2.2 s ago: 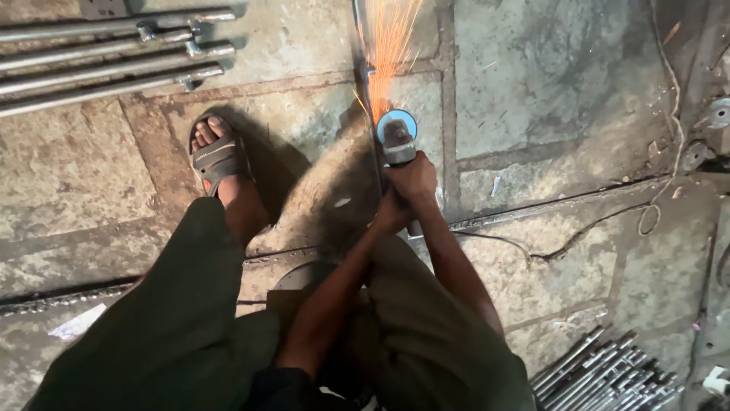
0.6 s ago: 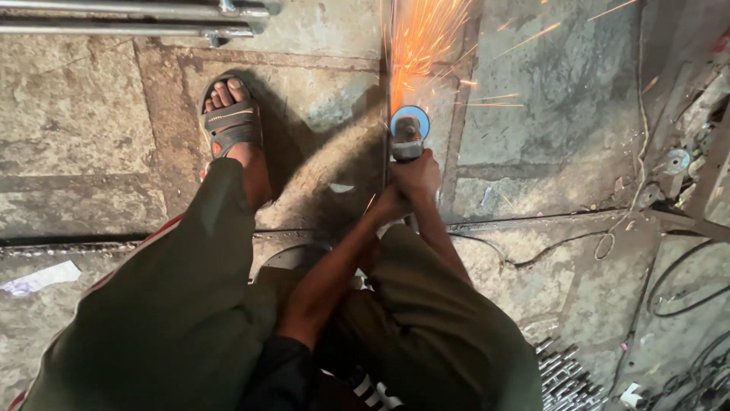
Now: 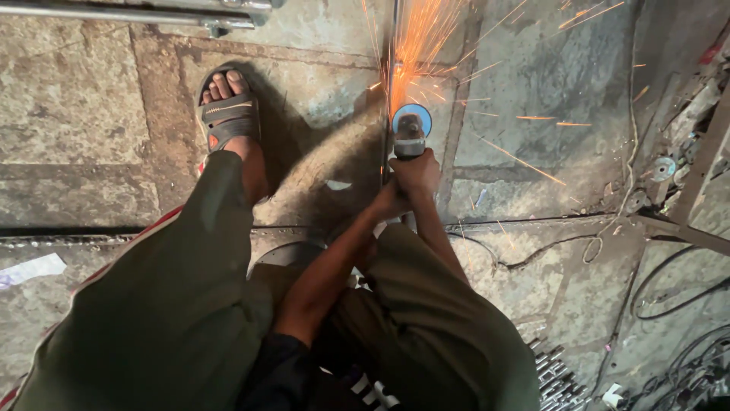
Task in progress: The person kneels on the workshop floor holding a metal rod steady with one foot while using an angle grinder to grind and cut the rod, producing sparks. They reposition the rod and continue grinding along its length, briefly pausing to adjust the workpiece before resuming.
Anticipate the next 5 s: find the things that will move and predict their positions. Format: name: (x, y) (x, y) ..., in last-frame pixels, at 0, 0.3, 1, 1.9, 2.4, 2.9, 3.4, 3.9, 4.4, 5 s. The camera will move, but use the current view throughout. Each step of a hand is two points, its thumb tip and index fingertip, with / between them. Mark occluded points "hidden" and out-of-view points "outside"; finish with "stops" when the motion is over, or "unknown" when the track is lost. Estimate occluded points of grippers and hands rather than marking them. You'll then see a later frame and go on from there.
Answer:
angle grinder with blue disc: (408, 153) (408, 153) (408, 160) (413, 149) (415, 142) (410, 166) (412, 161) (422, 158) (420, 154) (421, 151)
left hand: (423, 204)/(420, 180) (426, 202)/(420, 173) (426, 210)/(423, 194) (433, 198)/(428, 166) (440, 192)/(437, 177) (439, 196)/(438, 179) (429, 210)/(420, 181) (436, 201)/(428, 194) (439, 194)/(428, 188) (444, 194)/(430, 183)
right hand: (392, 163)/(418, 156) (393, 162)/(419, 157) (395, 171)/(423, 161) (399, 156)/(415, 154) (401, 154)/(418, 152) (390, 178)/(414, 179) (398, 170)/(423, 163) (407, 157)/(418, 162) (405, 152)/(411, 154) (406, 156)/(415, 155)

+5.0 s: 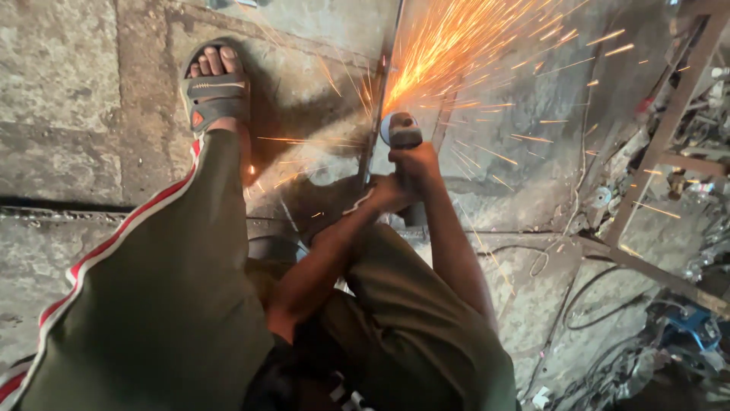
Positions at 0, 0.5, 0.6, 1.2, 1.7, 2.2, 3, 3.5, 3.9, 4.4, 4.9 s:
angle grinder with blue disc: (406, 155) (403, 162) (400, 161) (400, 162) (399, 160) (397, 160) (399, 164) (395, 166) (398, 164) stops
left hand: (424, 199)/(409, 187) (413, 212)/(402, 205) (413, 210)/(408, 200) (411, 215)/(404, 200) (413, 211)/(410, 197) (407, 214)/(400, 180) (406, 212)/(400, 198) (406, 215)/(402, 198) (405, 211)/(401, 195) (406, 211)/(406, 187) (410, 210)/(403, 175)
right hand: (393, 158)/(401, 158) (389, 166)/(403, 170) (387, 163)/(403, 168) (384, 167)/(398, 170) (385, 168)/(401, 169) (382, 166)/(404, 163) (383, 170)/(410, 165) (377, 173)/(407, 165) (382, 170)/(408, 163) stops

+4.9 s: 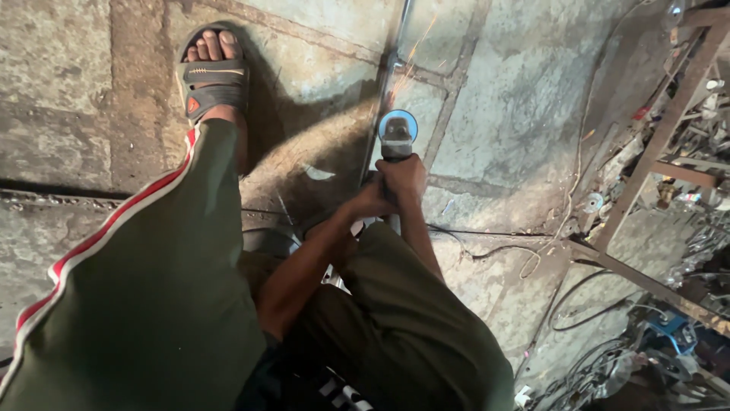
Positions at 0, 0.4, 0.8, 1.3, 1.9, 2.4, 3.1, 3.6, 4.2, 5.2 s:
angle grinder with blue disc: (396, 159) (400, 154) (403, 152) (405, 151) (407, 153) (413, 157) (397, 155) stops
left hand: (405, 210)/(400, 174) (409, 207)/(406, 188) (410, 204)/(406, 188) (414, 199)/(411, 188) (416, 201)/(411, 185) (413, 204)/(412, 187) (402, 208)/(398, 190) (401, 209)/(403, 189) (403, 207)/(400, 188) (401, 206)/(394, 180)
right hand: (381, 164)/(402, 167) (385, 159)/(401, 160) (386, 157)/(404, 158) (392, 151)/(403, 155) (394, 153)/(403, 157) (398, 154)/(411, 158) (382, 156)/(396, 159) stops

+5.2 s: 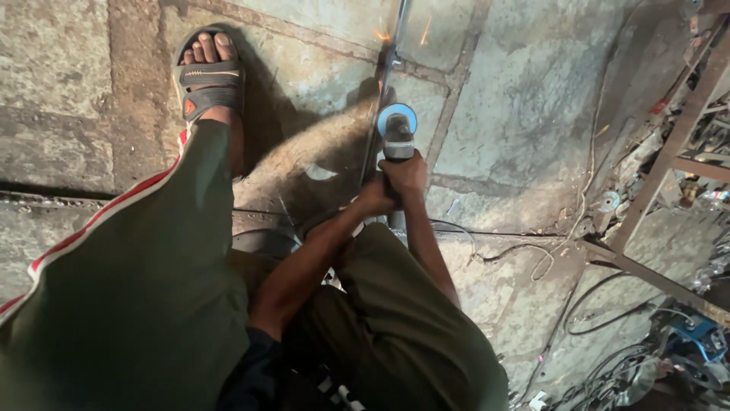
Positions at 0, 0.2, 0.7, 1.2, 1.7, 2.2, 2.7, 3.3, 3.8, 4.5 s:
angle grinder with blue disc: (398, 155) (400, 154) (399, 153) (401, 154) (401, 156) (397, 154) (402, 156) (405, 151) (467, 210) (470, 292)
long steel rod with welded lugs: (389, 65) (389, 65) (389, 65) (389, 65) (389, 65) (389, 65) (389, 65) (389, 65) (389, 65) (409, 26)
left hand: (405, 205)/(398, 179) (408, 206)/(409, 188) (404, 203)/(403, 179) (405, 202)/(403, 185) (400, 204)/(401, 186) (402, 206)/(404, 180) (402, 207)/(401, 184) (413, 196)/(409, 191) (370, 159)/(362, 155) outside
right hand: (382, 160)/(403, 154) (381, 159)/(404, 154) (384, 153)/(403, 150) (382, 158)/(401, 154) (384, 159)/(405, 156) (379, 161)/(407, 157) (386, 160)/(412, 159) (391, 152)/(401, 155) (449, 210)/(459, 216) (451, 288)/(452, 291)

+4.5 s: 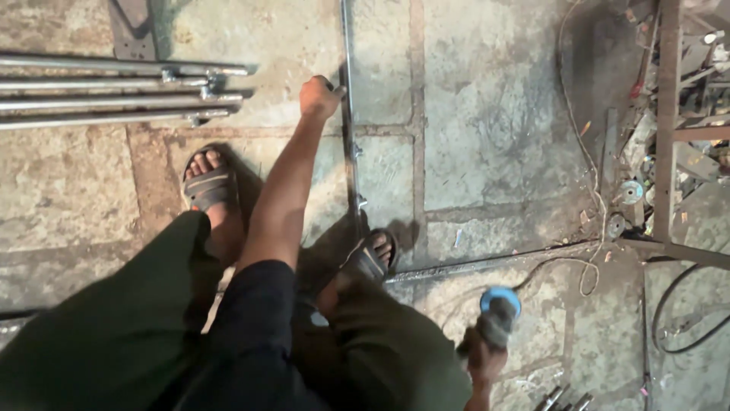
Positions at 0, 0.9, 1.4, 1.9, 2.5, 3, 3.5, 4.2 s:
angle grinder with blue disc: (493, 333) (460, 232) (390, 192) (378, 191) (377, 186) (378, 188) (383, 201) (381, 204)
long steel rod with welded lugs: (349, 114) (335, 111) (348, 129) stops
left hand: (343, 91)/(328, 90) (334, 105)/(327, 101) (386, 243)/(390, 227) (398, 239)/(388, 211) (401, 232)/(391, 209) (402, 224)/(396, 207) (402, 231)/(400, 220) (402, 249)/(399, 228)
right hand: (470, 332)/(474, 337) (442, 230)/(455, 232) (376, 198)/(394, 195) (364, 198)/(383, 196) (361, 198)/(379, 195) (362, 194)/(378, 193) (361, 211)/(381, 207) (361, 215)/(389, 204)

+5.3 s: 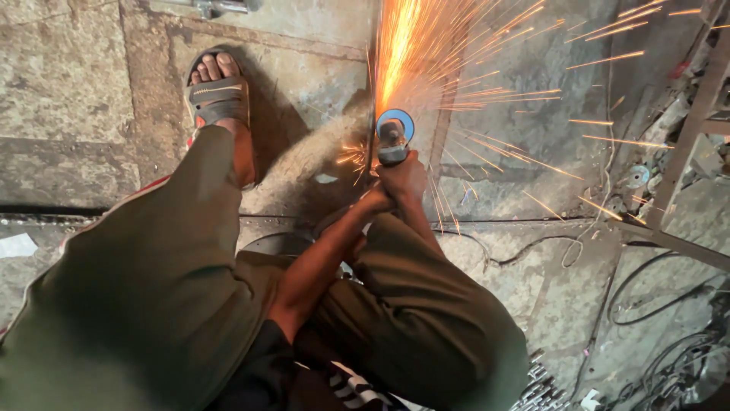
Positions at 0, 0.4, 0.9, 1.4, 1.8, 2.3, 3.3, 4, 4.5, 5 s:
angle grinder with blue disc: (392, 159) (393, 159) (397, 156) (409, 152) (412, 148) (412, 151) (416, 145) (413, 147) (410, 150) (408, 152)
left hand: (411, 204)/(410, 188) (413, 203)/(412, 183) (414, 202)/(410, 185) (423, 190)/(421, 182) (435, 179)/(434, 175) (433, 185)/(428, 174) (437, 180)/(435, 173) (430, 182)/(423, 178) (428, 185)/(416, 179) (417, 197)/(416, 184)
right hand: (375, 160)/(407, 158) (375, 161)/(407, 159) (380, 167)/(405, 161) (394, 156)/(405, 159) (395, 150)/(409, 149) (397, 151)/(403, 151) (400, 145)/(411, 146) (395, 147)/(403, 148) (394, 152)/(402, 155) (392, 157)/(407, 160)

